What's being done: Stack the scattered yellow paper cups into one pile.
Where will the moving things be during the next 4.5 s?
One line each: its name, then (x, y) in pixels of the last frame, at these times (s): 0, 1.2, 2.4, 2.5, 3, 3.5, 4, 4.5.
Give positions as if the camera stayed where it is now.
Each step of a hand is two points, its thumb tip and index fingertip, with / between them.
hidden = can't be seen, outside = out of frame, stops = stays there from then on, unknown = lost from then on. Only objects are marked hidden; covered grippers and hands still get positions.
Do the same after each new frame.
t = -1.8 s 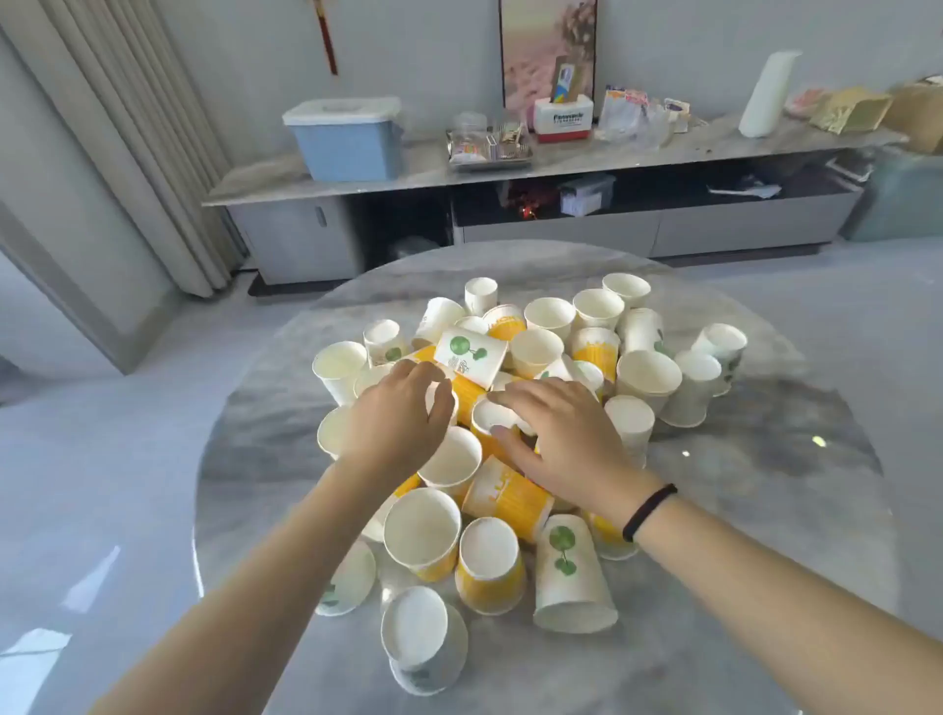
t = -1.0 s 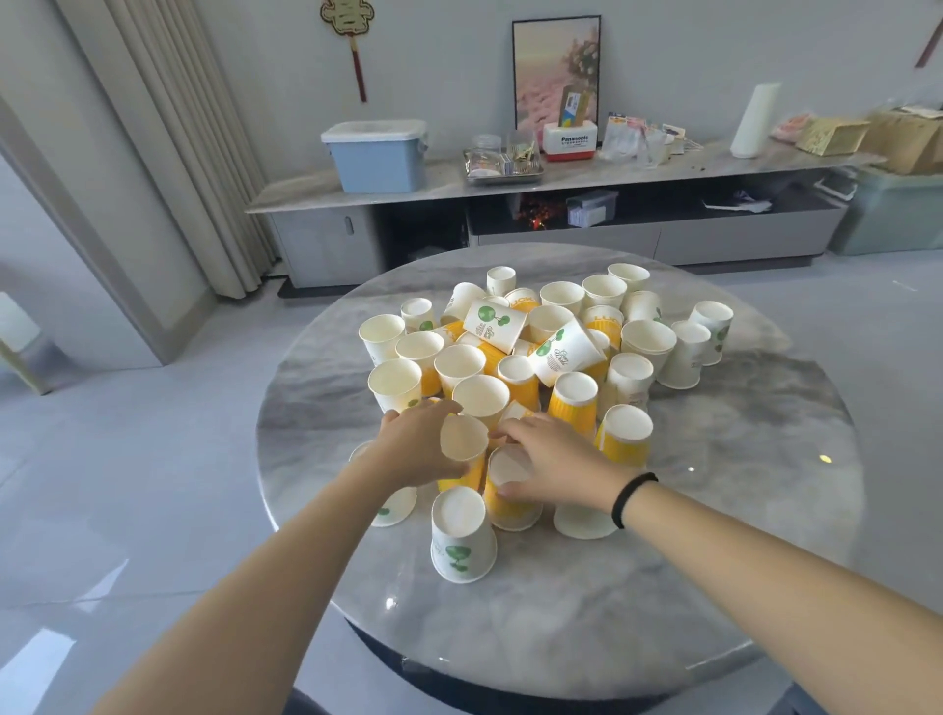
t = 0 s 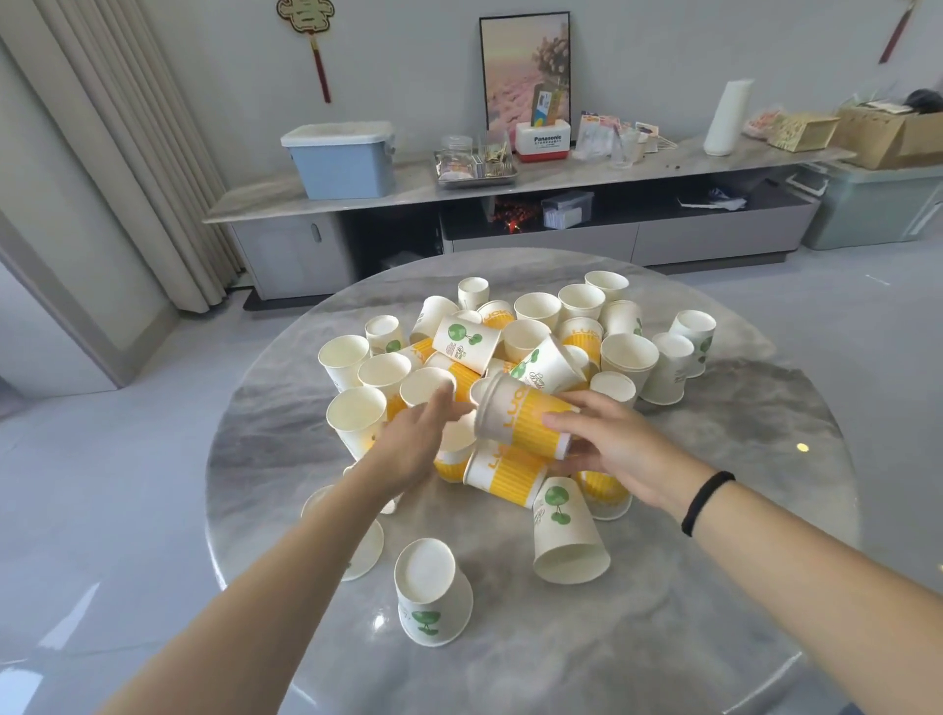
yellow paper cup (stack base): (530, 417) (479, 426) (531, 395) (515, 396) (503, 383) (508, 385) (573, 411) (570, 417)
yellow paper cup: (385, 377) (385, 377) (385, 377) (385, 377) (392, 372) (432, 363) hidden hidden
yellow paper cup: (505, 473) (505, 473) (505, 473) (505, 473) (505, 473) (505, 473) (505, 473) (445, 419)
left hand: (463, 385)/(481, 414) (405, 482)/(363, 461) (406, 375)/(416, 385) (422, 380)/(434, 390) (399, 378)/(391, 385) (417, 348)/(423, 358) (478, 423)/(473, 430) (417, 392)/(421, 388)
right hand: (538, 423)/(540, 403) (482, 415)/(493, 389) (538, 375)/(552, 371) (522, 383)/(531, 378) (507, 368)/(527, 354) (515, 375)/(528, 367) (582, 396)/(598, 385) (577, 396)/(585, 395)

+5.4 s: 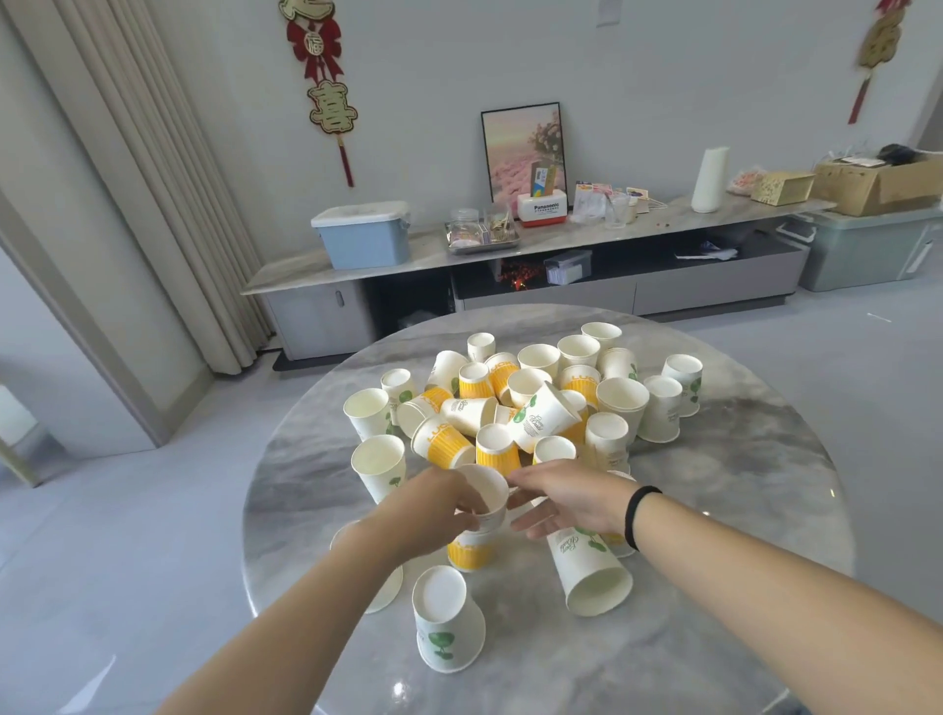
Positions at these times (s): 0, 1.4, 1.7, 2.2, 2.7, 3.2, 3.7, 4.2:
yellow paper cup: (497, 450) (480, 415) (464, 395) (483, 385) (494, 385) (448, 396) (451, 477) hidden
yellow paper cup: (442, 442) (431, 405) (419, 399) hidden hidden hidden hidden hidden
left hand: (477, 510)/(486, 503) (416, 385)/(415, 382) (407, 380)/(410, 383) (410, 391)/(414, 399) (420, 381)/(424, 387) (425, 362)/(431, 353) (460, 465)/(476, 404) (434, 478)/(438, 494)
right hand: (504, 474)/(494, 493) (474, 397)/(491, 384) (473, 385)/(495, 386) (480, 399)/(498, 368) (492, 400)/(508, 369) (449, 415)/(457, 378) (474, 451)/(462, 450) (469, 475)/(457, 497)

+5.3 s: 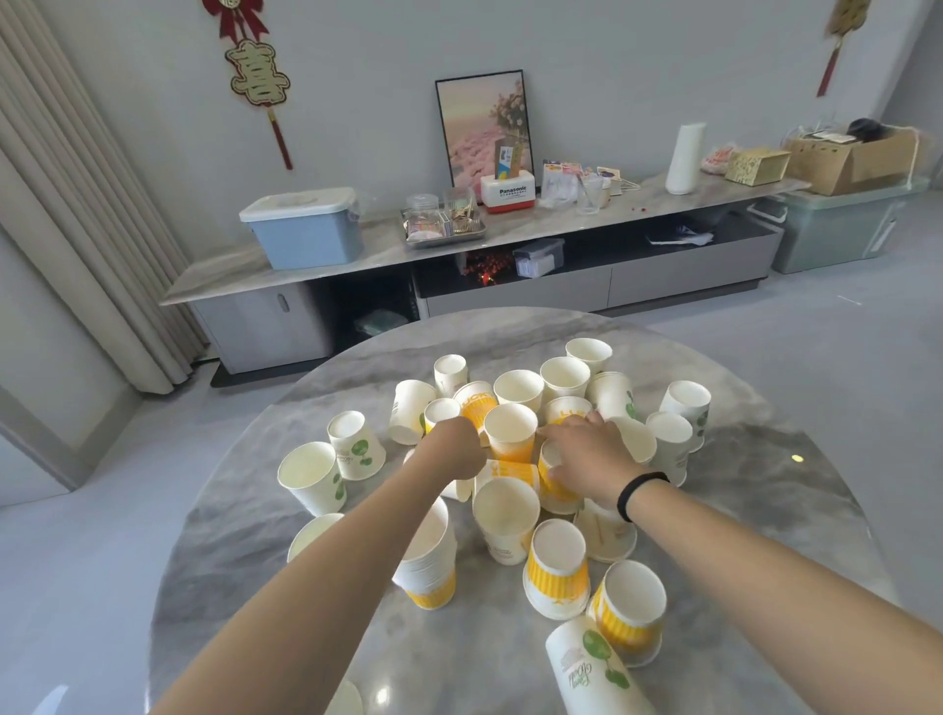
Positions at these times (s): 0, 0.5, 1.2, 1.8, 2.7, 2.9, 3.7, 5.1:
yellow paper cup: (558, 476) (560, 426) (482, 380) (437, 409) (515, 374) (508, 372) (464, 410) hidden
yellow paper cup: (505, 475) (489, 436) hidden hidden hidden hidden hidden hidden
yellow paper cup: (442, 414) (442, 414) (442, 414) (429, 428) (475, 388) (469, 380) hidden hidden
yellow paper cup: (476, 402) (476, 402) (476, 402) (473, 407) (468, 413) (436, 400) hidden hidden
yellow paper cup: (557, 569) (557, 569) (557, 569) (557, 569) (557, 569) (557, 569) (557, 569) (564, 532)
left hand: (470, 450)/(466, 466) (469, 413)/(471, 402) (417, 392)/(433, 398) (387, 400)/(406, 391) (449, 400)/(454, 399) (421, 392)/(422, 396) (452, 404)/(443, 410) (523, 534)/(527, 516)
right hand: (549, 462)/(537, 429) (563, 409)/(573, 383) (485, 370)/(496, 341) (435, 393)/(438, 372) (527, 346)/(532, 345) (523, 345)/(527, 347) (481, 417)/(490, 404) (552, 542)/(555, 478)

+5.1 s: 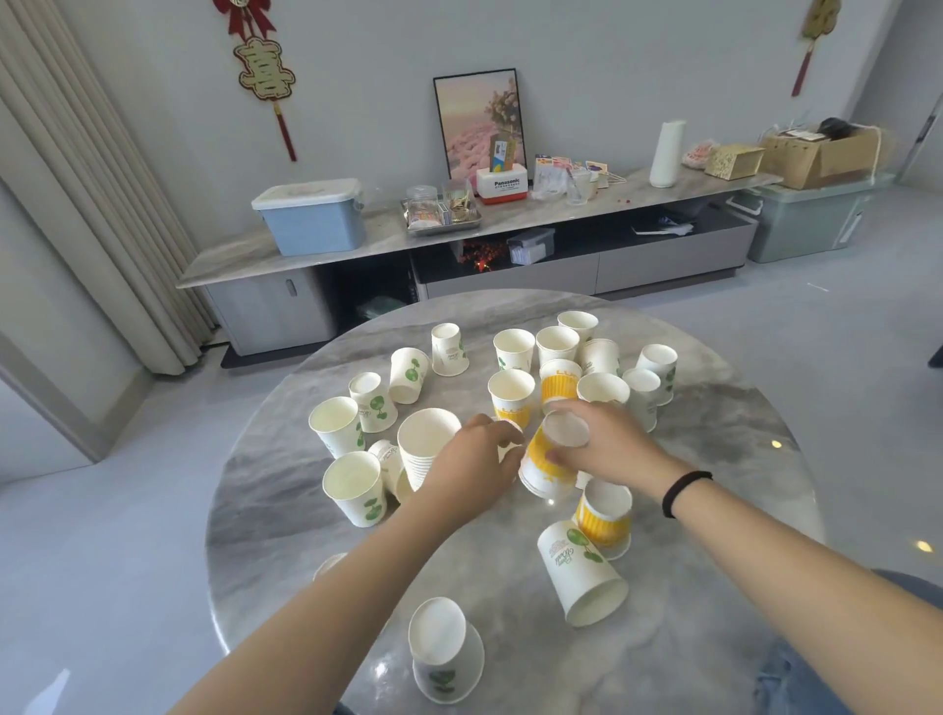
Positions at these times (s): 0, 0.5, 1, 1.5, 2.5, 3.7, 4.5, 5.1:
yellow paper cup: (554, 454) (607, 498) (622, 467) (465, 392) hidden hidden hidden hidden
yellow paper cup: (603, 516) (603, 516) (592, 482) hidden hidden hidden hidden hidden
yellow paper cup: (511, 398) (511, 398) (511, 398) (511, 398) (511, 398) (478, 338) (404, 399) (417, 435)
yellow paper cup: (560, 383) (560, 383) (560, 383) (560, 383) (560, 383) (532, 323) (398, 329) (418, 411)
left hand: (521, 446)/(524, 436) (557, 473)/(568, 465) (581, 470)/(588, 476) (458, 362)/(463, 330) (489, 363)/(492, 364) (499, 332)/(463, 302) (441, 404)/(394, 345) (443, 444)/(412, 399)
right hand: (544, 456)/(547, 412) (609, 506)/(594, 456) (626, 451)/(633, 445) (492, 407)/(481, 391) (514, 359)/(494, 364) (545, 304)/(552, 308) (411, 319)/(420, 321) (427, 430)/(428, 435)

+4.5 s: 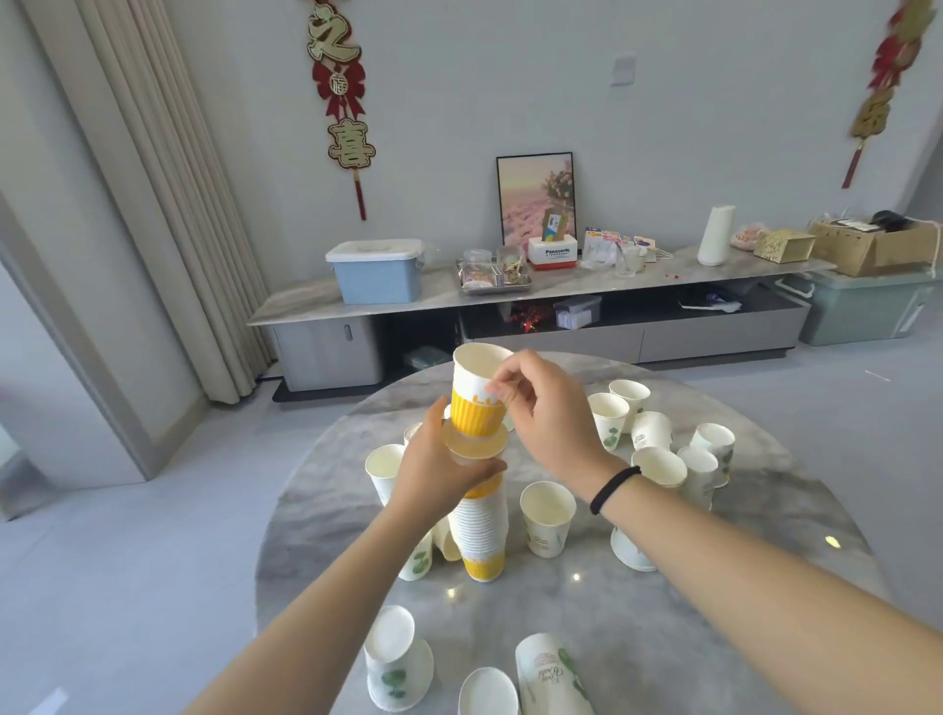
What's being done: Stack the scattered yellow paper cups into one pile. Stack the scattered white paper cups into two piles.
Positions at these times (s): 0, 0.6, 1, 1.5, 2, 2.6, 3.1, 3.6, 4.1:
yellow paper cup (stack base): (480, 537) (480, 537) (484, 516) (511, 465) (672, 350) (704, 379) stops
yellow paper cup: (474, 457) (481, 492) hidden hidden hidden hidden hidden hidden hidden
yellow paper cup: (479, 391) (480, 469) hidden hidden hidden hidden hidden hidden hidden
white paper cup with green print: (713, 450) (713, 450) (713, 450) (713, 450) (713, 450) (713, 450) (713, 450) (716, 431) (712, 424)
white paper cup with green print: (651, 431) (651, 431) (651, 431) (651, 431) (651, 431) (651, 431) (658, 446) (669, 421) (686, 406)
white paper cup with green print: (547, 517) (547, 517) (547, 517) (547, 517) (589, 490) (564, 465) (547, 448) stops
left hand: (508, 465)/(464, 403) (503, 505)/(473, 456) (499, 514)/(474, 464) (533, 459)/(509, 418) (702, 343)/(664, 316) (730, 375)/(714, 362) (668, 418)/(658, 415) (660, 401)/(661, 408) (672, 395)/(677, 401)
right hand: (490, 382)/(498, 385) (488, 489)/(487, 494) (488, 472)/(492, 467) (533, 409)/(512, 441) (709, 293)/(673, 332) (730, 343)/(708, 371) (699, 410)/(707, 427) (723, 410)/(730, 414) (734, 424)/(730, 422)

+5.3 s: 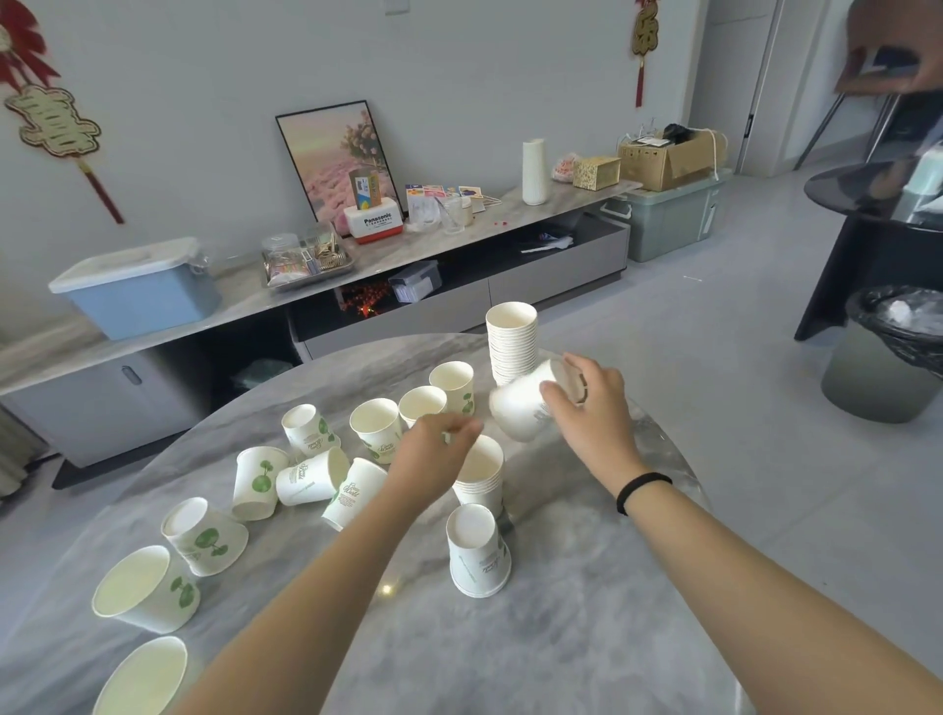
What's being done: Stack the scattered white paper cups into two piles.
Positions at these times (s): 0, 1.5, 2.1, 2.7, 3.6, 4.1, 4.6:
white paper cup with green print: (477, 550) (443, 487) (471, 452) hidden hidden hidden hidden
white paper cup with green print: (355, 494) (355, 494) (355, 494) (371, 481) (430, 474) hidden hidden
white paper cup with green print: (377, 426) (377, 426) (377, 426) (377, 426) (377, 426) (383, 423) (355, 388)
white paper cup with green print: (423, 405) (423, 405) (423, 405) (423, 405) (423, 405) (426, 418) (435, 335)
left hand: (479, 418)/(477, 415) (395, 491)/(406, 484) (465, 464)/(474, 468) (386, 495)/(356, 460) (443, 490)/(423, 443) (387, 416)/(383, 402) (357, 387)/(351, 405)
right hand: (546, 382)/(559, 353) (446, 498)/(468, 467) (492, 421)/(473, 413) (446, 478)/(448, 444) (455, 460)/(443, 452) (433, 401)/(426, 387) (430, 342)/(439, 348)

